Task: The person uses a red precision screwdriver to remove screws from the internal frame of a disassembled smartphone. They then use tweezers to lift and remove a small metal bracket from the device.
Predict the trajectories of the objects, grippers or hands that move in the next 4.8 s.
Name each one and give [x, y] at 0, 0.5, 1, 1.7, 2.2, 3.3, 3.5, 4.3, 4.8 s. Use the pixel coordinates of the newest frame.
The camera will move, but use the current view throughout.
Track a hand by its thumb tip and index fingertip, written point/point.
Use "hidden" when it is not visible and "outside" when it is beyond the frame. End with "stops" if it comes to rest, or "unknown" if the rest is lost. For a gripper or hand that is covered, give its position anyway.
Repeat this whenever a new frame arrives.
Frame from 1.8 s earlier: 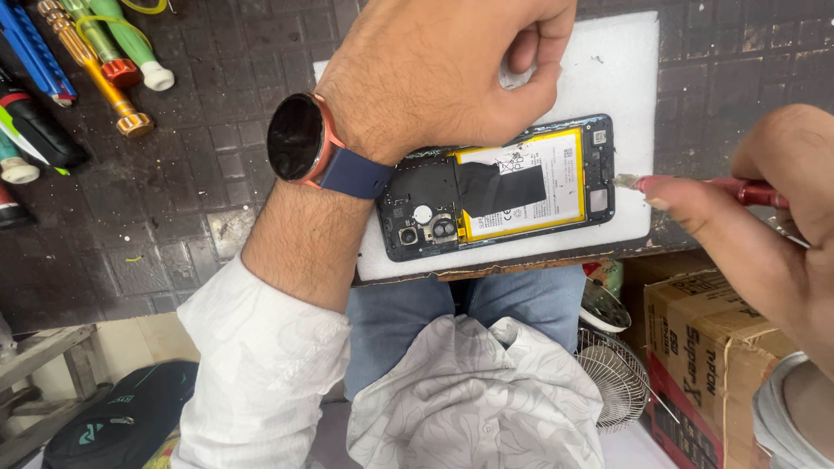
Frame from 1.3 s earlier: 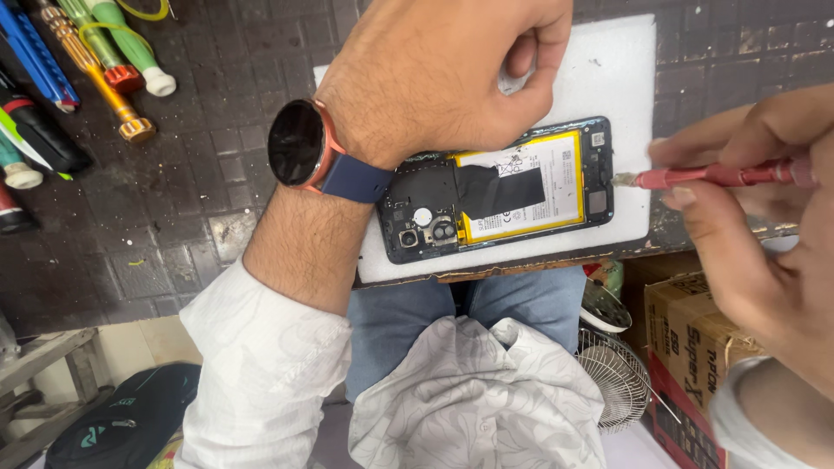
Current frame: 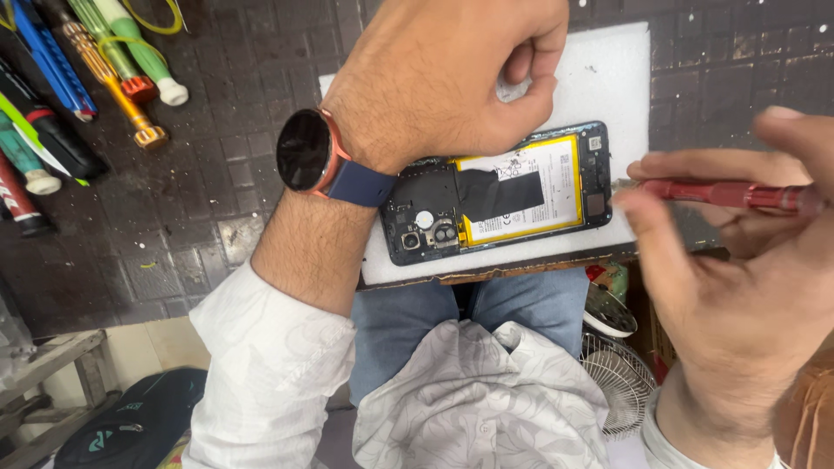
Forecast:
red precision screwdriver: [723, 194] [744, 80] [705, 45] [697, 56] [690, 61] [576, 141] [561, 108] [487, 143] [476, 151]
left hand: [534, 78]/[526, 69] [537, 72]/[535, 61] [534, 77]/[530, 65] [533, 70]/[533, 60] [527, 71]/[532, 60] outside outside outside/[512, 0] outside/[517, 4]
right hand: [647, 206]/[761, 141] [734, 96]/[728, 88] [660, 45]/[686, 37] [643, 65]/[742, 43] [641, 56]/[721, 41] [528, 157]/[596, 97] [527, 124]/[617, 60] [472, 167]/[520, 86] [470, 169]/[511, 97]

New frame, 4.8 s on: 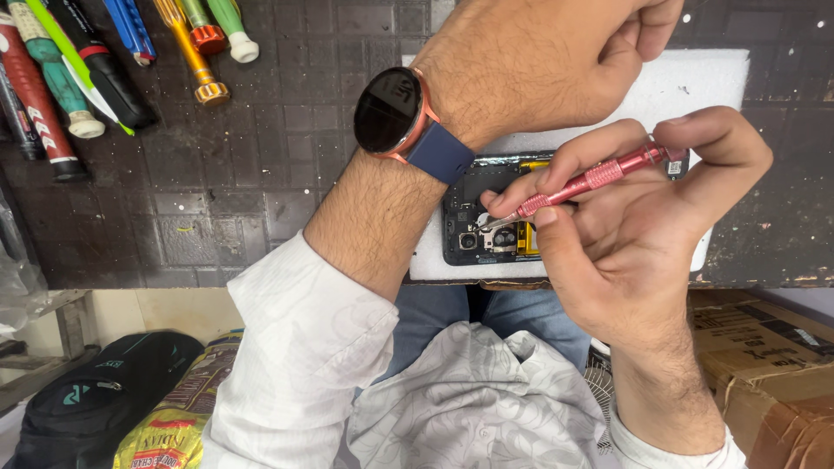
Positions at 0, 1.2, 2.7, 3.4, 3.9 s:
red precision screwdriver: [580, 185] [534, 320] hidden hidden hidden
left hand: [626, 22]/[639, 38] [632, 30]/[653, 38] [620, 39]/[632, 58] [613, 47]/[633, 59] [619, 44]/[632, 64]
right hand: [560, 200]/[644, 141] [477, 310]/[480, 301] [479, 286]/[432, 224] [521, 295]/[550, 276] [490, 283]/[533, 272]

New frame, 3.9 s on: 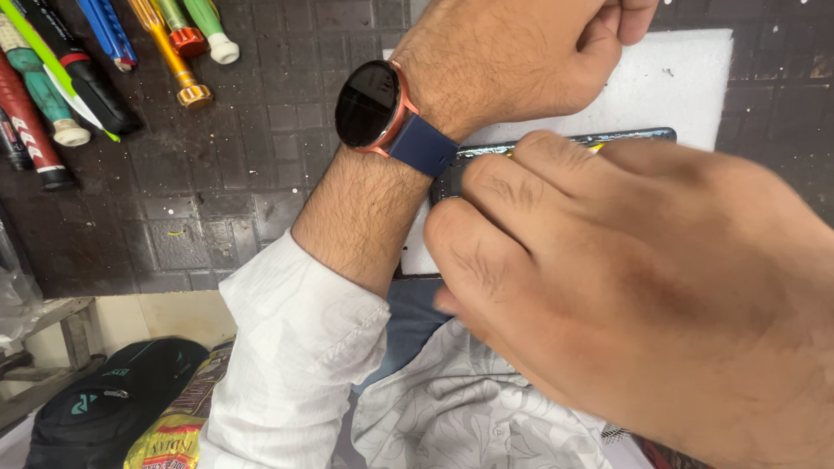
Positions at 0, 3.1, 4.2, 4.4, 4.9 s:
left hand: [599, 19]/[613, 39] outside outside outside outside
right hand: [478, 257]/[519, 243] outside outside outside [788, 38]/outside

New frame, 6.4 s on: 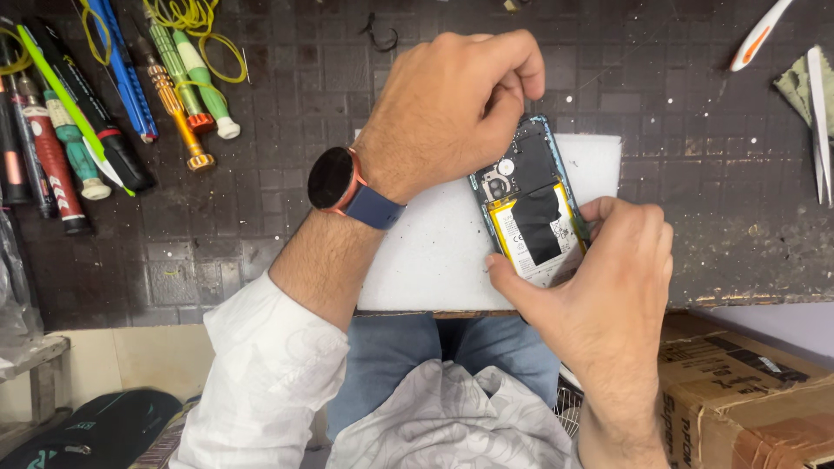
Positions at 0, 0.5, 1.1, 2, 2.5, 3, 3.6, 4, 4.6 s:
opened smartphone: [528, 211] [527, 227] [537, 249] [498, 236] [500, 230] [509, 217] [532, 217] [525, 214] [519, 220]
metal tweezers: [820, 124] [820, 124] [820, 124] [805, 121] [788, 183] [771, 247] [617, 387] [597, 383] [584, 392]
left hand: [505, 93]/[525, 89] [564, 112]/[539, 116] [591, 155]/[548, 155] [546, 153]/[518, 140] [549, 144]/[509, 132] [560, 150]/[523, 122] [569, 201]/[571, 125] [559, 198]/[562, 124] [555, 204]/[559, 123]
right hand: [495, 263]/[587, 219] [496, 268]/[582, 208] [549, 289]/[594, 242] [792, 159]/[793, 148] [812, 201]/[802, 184] [760, 268]/[781, 284] [582, 346]/[617, 356] [568, 342]/[607, 356] [556, 343]/[592, 361]

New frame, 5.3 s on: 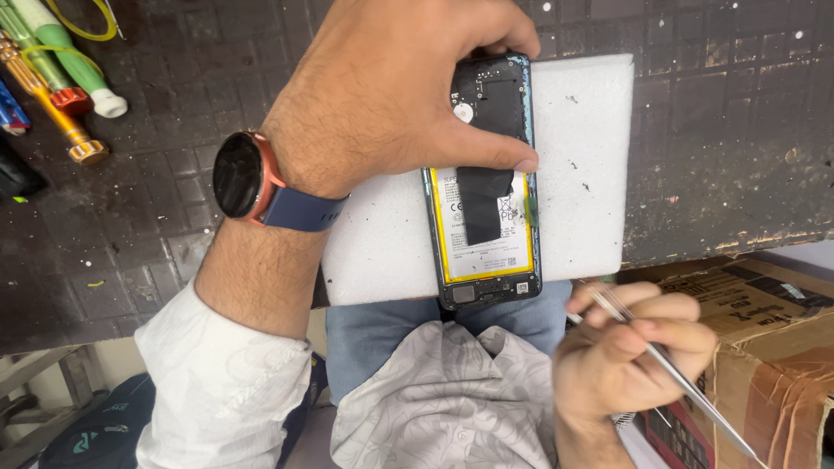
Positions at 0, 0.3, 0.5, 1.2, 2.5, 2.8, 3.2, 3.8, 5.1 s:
opened smartphone: [480, 186] [470, 194] [465, 199] [468, 211] [466, 231] [463, 239] [476, 264] [451, 278] [433, 231]
metal tweezers: [675, 375] [703, 332] [717, 330] [604, 348] [587, 351] [637, 320] [651, 316] [664, 294] [804, 285]
left hand: [527, 163]/[518, 51] [518, 165]/[509, 59] [512, 168]/[501, 60] [524, 185]/[509, 64] [516, 203]/[504, 93] [514, 214]/[498, 93] [519, 225]/[454, 96] [395, 232]/[328, 218] [563, 200]/[562, 156]
right hand: [619, 341]/[641, 323] [694, 386]/[718, 290] [753, 424]/[748, 288] [580, 339]/[592, 320] [578, 330]/[591, 332] [616, 294]/[625, 295] [626, 298]/[638, 311] [647, 292]/[653, 294] [683, 227]/[758, 240]

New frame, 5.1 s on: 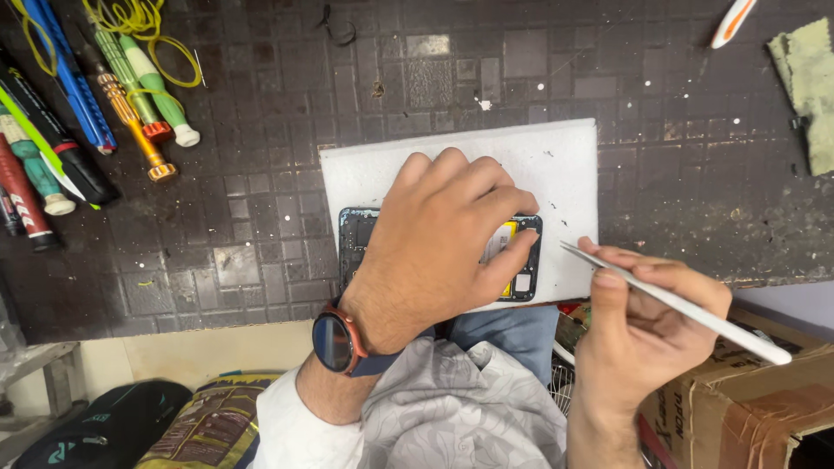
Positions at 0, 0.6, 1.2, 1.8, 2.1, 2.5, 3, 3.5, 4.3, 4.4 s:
metal tweezers: [675, 302] [598, 287] [590, 288] [573, 296] [576, 302] [572, 299] [587, 314] [567, 293] [551, 293] [548, 291]
left hand: [526, 239]/[526, 211] [521, 226]/[520, 203] [524, 224]/[522, 202] [525, 233]/[523, 211] [529, 241]/[526, 214] [530, 238]/[527, 211] [530, 238]/[539, 226] [518, 236]/[540, 201] [514, 245]/[527, 204] [514, 244]/[527, 204]
right hand: [606, 262]/[651, 273] [564, 239]/[603, 268] [554, 239]/[591, 274] [538, 244]/[578, 279] [540, 244]/[577, 281] [537, 241]/[571, 277] [547, 279]/[577, 282] [569, 302]/[580, 277] [547, 301]/[556, 295] [543, 296]/[552, 292]

